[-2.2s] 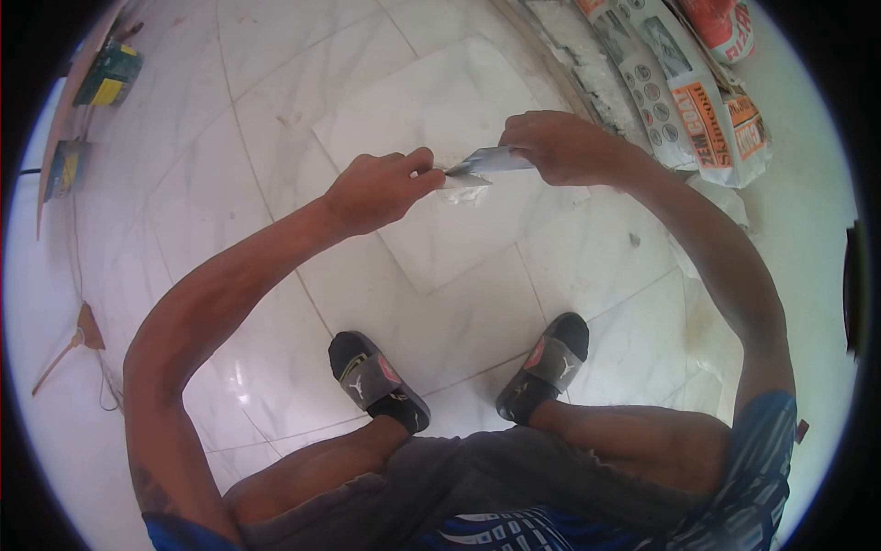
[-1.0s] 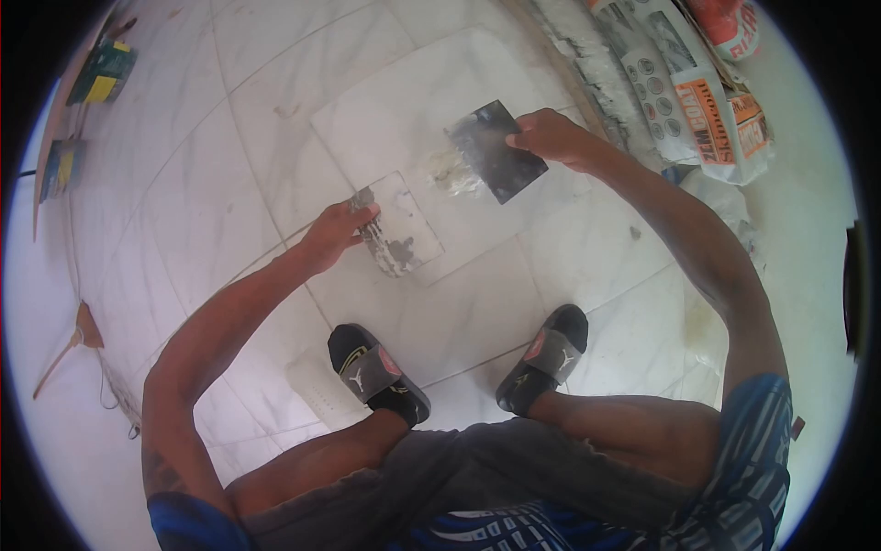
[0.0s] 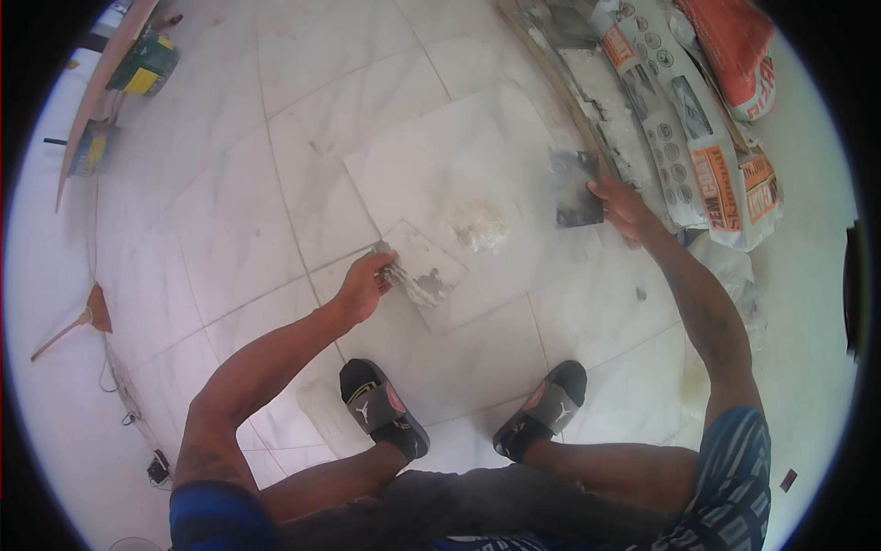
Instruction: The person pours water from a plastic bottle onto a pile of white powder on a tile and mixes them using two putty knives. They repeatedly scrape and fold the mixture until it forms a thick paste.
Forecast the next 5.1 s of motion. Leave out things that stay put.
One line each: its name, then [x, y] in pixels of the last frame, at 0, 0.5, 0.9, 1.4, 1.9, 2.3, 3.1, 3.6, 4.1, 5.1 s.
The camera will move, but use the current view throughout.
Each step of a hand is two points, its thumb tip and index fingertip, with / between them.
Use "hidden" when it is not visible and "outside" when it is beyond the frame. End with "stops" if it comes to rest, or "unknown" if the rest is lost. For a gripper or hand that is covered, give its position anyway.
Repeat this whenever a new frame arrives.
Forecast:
light paste-stained putty knife: [420, 264] [398, 236] [310, 212] hidden hidden hidden hidden hidden hidden hidden
dark steel putty knife: [577, 189] [570, 192] [601, 175] hidden hidden hidden hidden hidden hidden hidden
white marble-patterned tile: [471, 204] [459, 206] [434, 160] hidden hidden hidden hidden hidden hidden hidden
lump of white putty: [479, 227] [464, 220] [419, 171] hidden hidden hidden hidden hidden hidden hidden
left hand: [389, 253]/[394, 252] [367, 240]/[371, 230] [261, 212]/[278, 200] unknown
right hand: [591, 182]/[585, 180] [590, 191]/[579, 190] [632, 178]/[623, 173] unknown

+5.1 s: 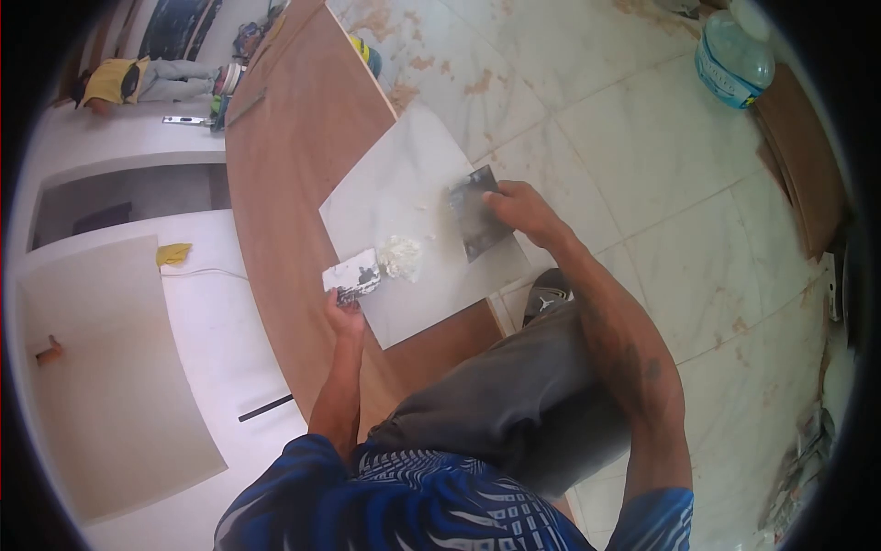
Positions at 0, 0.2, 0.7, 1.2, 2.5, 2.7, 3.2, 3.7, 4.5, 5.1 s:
light paste-stained putty knife: [352, 275] [341, 265] [365, 261] [381, 262] [383, 252] stops
dark steel putty knife: [479, 212] [487, 225] [542, 182] [550, 235] [430, 236] [429, 247] [425, 252] [416, 252] [432, 177] [420, 256]
white marble-patterned tile: [420, 227] [430, 236] [446, 224] stops
lump of white putty: [402, 256] [412, 257] [412, 257] [412, 257] [412, 249] [406, 249] [405, 253] [409, 245] [429, 247] [416, 260]
left hand: [332, 287]/[336, 281] [325, 277]/[328, 267] [342, 265]/[349, 253] [360, 255]/[367, 245] [369, 240]/[375, 237] stops
right hand: [487, 195]/[488, 205] [497, 211]/[498, 217] [555, 187]/[550, 179] [558, 263]/[564, 230] [436, 239]/[435, 234] [435, 256]/[435, 249] [430, 263]/[428, 258] [421, 261]/[421, 259] [427, 175]/[431, 163] [433, 256]/[431, 254]

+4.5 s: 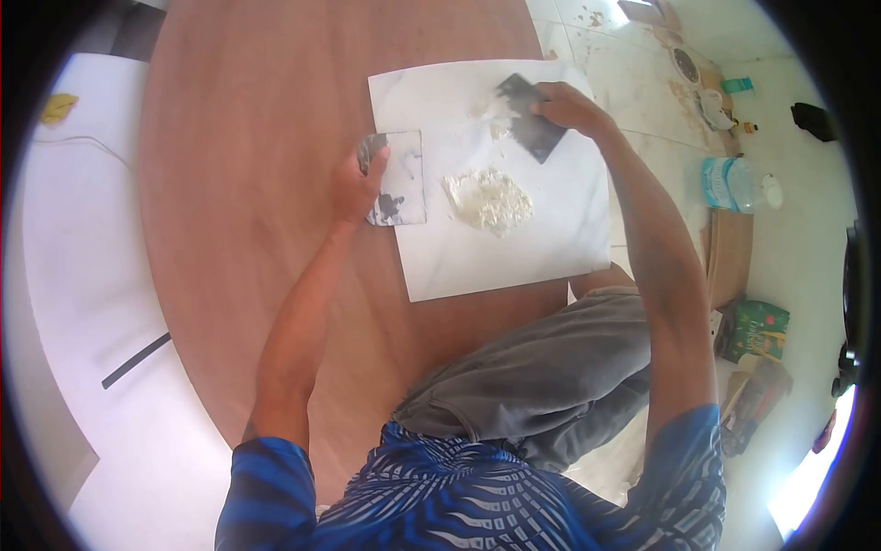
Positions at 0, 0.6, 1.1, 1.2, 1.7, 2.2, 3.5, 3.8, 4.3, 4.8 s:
dark steel putty knife: [527, 117] [491, 210] [560, 240] [576, 241] [536, 171] [519, 149] [483, 138] [494, 151] [506, 146] [521, 207]
lump of white putty: [489, 200] [475, 212] [499, 213] [499, 213] [505, 152] [483, 151] [465, 139] [467, 144] [467, 146] [476, 148]
left hand: [387, 150]/[381, 151] [382, 151]/[380, 152] [377, 149]/[381, 150] [376, 151]/[380, 153] [376, 153]/[382, 150] stops
right hand: [533, 112]/[529, 100] [522, 221]/[512, 215] [573, 255]/[570, 239] [577, 254]/[576, 240] [544, 179]/[542, 175] [524, 181]/[524, 172] [496, 169]/[496, 163] [503, 174]/[506, 171] [508, 163]/[509, 157] [530, 212]/[528, 207]

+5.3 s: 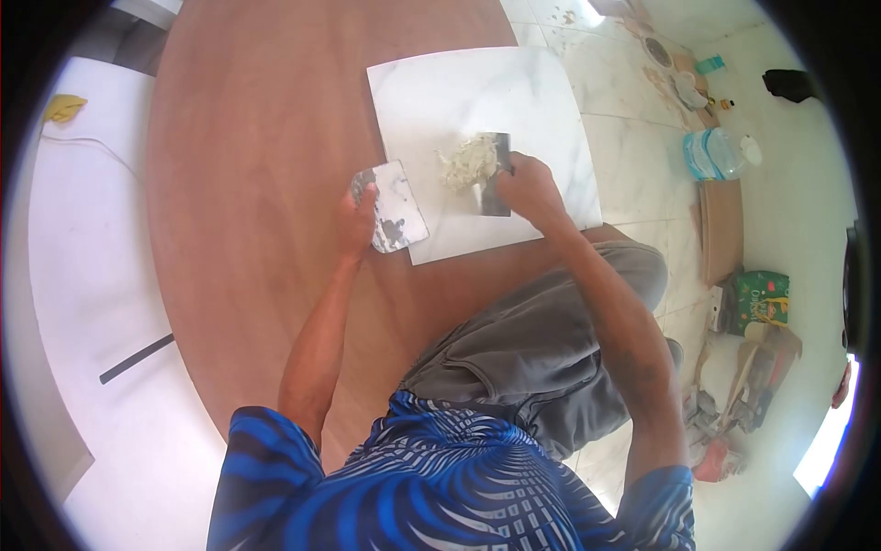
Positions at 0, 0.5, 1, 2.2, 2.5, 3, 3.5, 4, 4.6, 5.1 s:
light paste-stained putty knife: [390, 207] [389, 207] [389, 207] [393, 207] [394, 207] [395, 210] [477, 179] [558, 175] [551, 149] [541, 146]
dark steel putty knife: [489, 174] [486, 165] [498, 124] [509, 146] [521, 150] [538, 158] [546, 188] [541, 190] [545, 178] [539, 178]
lump of white putty: [468, 163] [463, 166] [486, 160] [499, 144] [502, 140] [521, 145] [542, 170] hidden hidden hidden
left hand: [372, 186]/[377, 186] [372, 184]/[377, 187] [375, 181]/[377, 186] [378, 185]/[381, 183] [379, 184]/[381, 184] [391, 194]/[382, 177] [482, 158]/[475, 132] [561, 174]/[546, 161] [551, 161]/[541, 149] [540, 158]/[532, 145]
right hand: [500, 178]/[498, 176] [503, 182]/[502, 184] [528, 123]/[509, 121] [532, 163]/[514, 156] [542, 168]/[522, 158] [555, 162]/[548, 152] [561, 188]/[545, 194] [542, 197]/[538, 197] [545, 197]/[542, 208] [541, 199]/[540, 201]

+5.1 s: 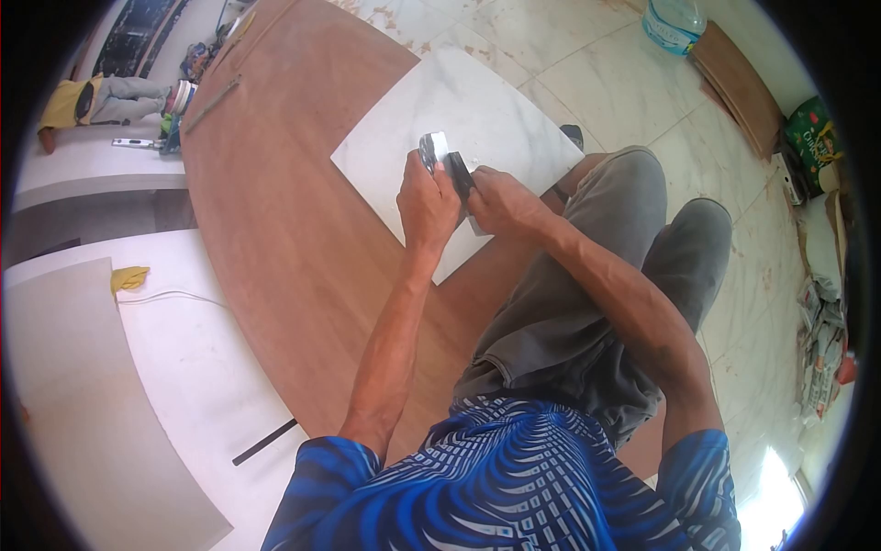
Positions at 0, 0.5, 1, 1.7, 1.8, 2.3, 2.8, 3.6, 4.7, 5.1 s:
light paste-stained putty knife: [436, 156] [427, 158] [426, 171] [416, 188] [417, 189] [426, 189] [423, 192] [395, 191] [405, 198] [403, 185]
dark steel putty knife: [461, 179] [461, 191] [492, 164] [484, 148] [482, 154] [469, 173] [454, 169] [452, 168] [448, 172] [480, 138]
left hand: [440, 166]/[431, 160] [429, 161]/[419, 157] [423, 163]/[416, 158] [403, 196]/[414, 185] [400, 198]/[413, 186] [404, 200]/[417, 189] [405, 204]/[415, 195] [387, 200]/[383, 197] [408, 179]/[402, 177] [394, 189]/[393, 180]
right hand: [472, 196]/[478, 197] [474, 192]/[481, 196] [508, 159]/[507, 163] [519, 151]/[511, 139] [517, 155]/[509, 146] [508, 169]/[493, 162] [491, 164]/[474, 159] [483, 163]/[473, 161] [488, 167]/[472, 160] [506, 137]/[499, 124]

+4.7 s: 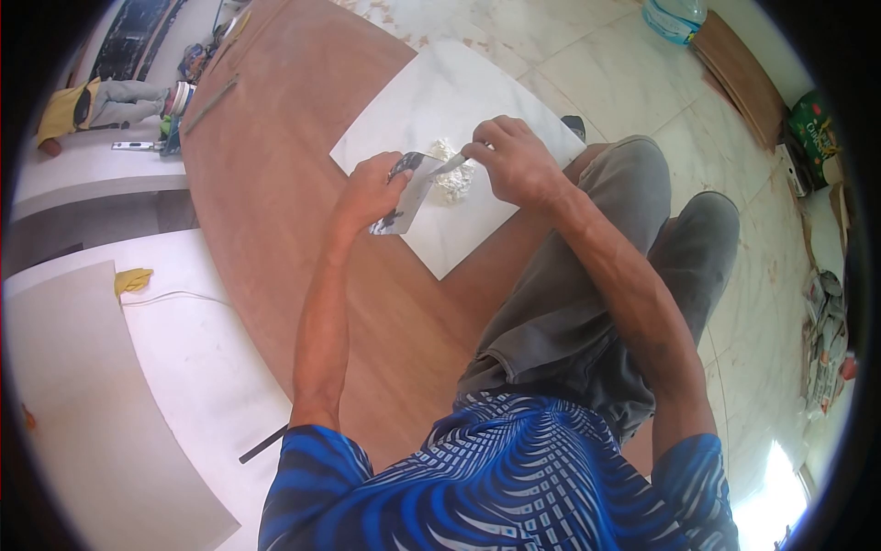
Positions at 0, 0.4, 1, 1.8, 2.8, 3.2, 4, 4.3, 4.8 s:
light paste-stained putty knife: [406, 193] [404, 179] [385, 178] [414, 192] [414, 206] [411, 152] [392, 209] [429, 229] [399, 219]
dark steel putty knife: [450, 164] [482, 129] [490, 126] [470, 149] [433, 144] [414, 230] [496, 162] [470, 160] [478, 223]
left hand: [409, 173]/[403, 171] [395, 183]/[393, 174] [349, 162]/[358, 154] [391, 147]/[429, 151] [389, 177]/[416, 169] [395, 171]/[439, 164] [362, 174]/[395, 166] [409, 185]/[441, 178] [376, 165]/[408, 168]
right hand: [491, 159]/[475, 151] [509, 128]/[502, 114] [510, 128]/[494, 120] [493, 135]/[471, 133] [487, 189]/[457, 151] [471, 250]/[426, 230] [522, 145]/[506, 135] [489, 124]/[473, 138] [480, 191]/[484, 207]

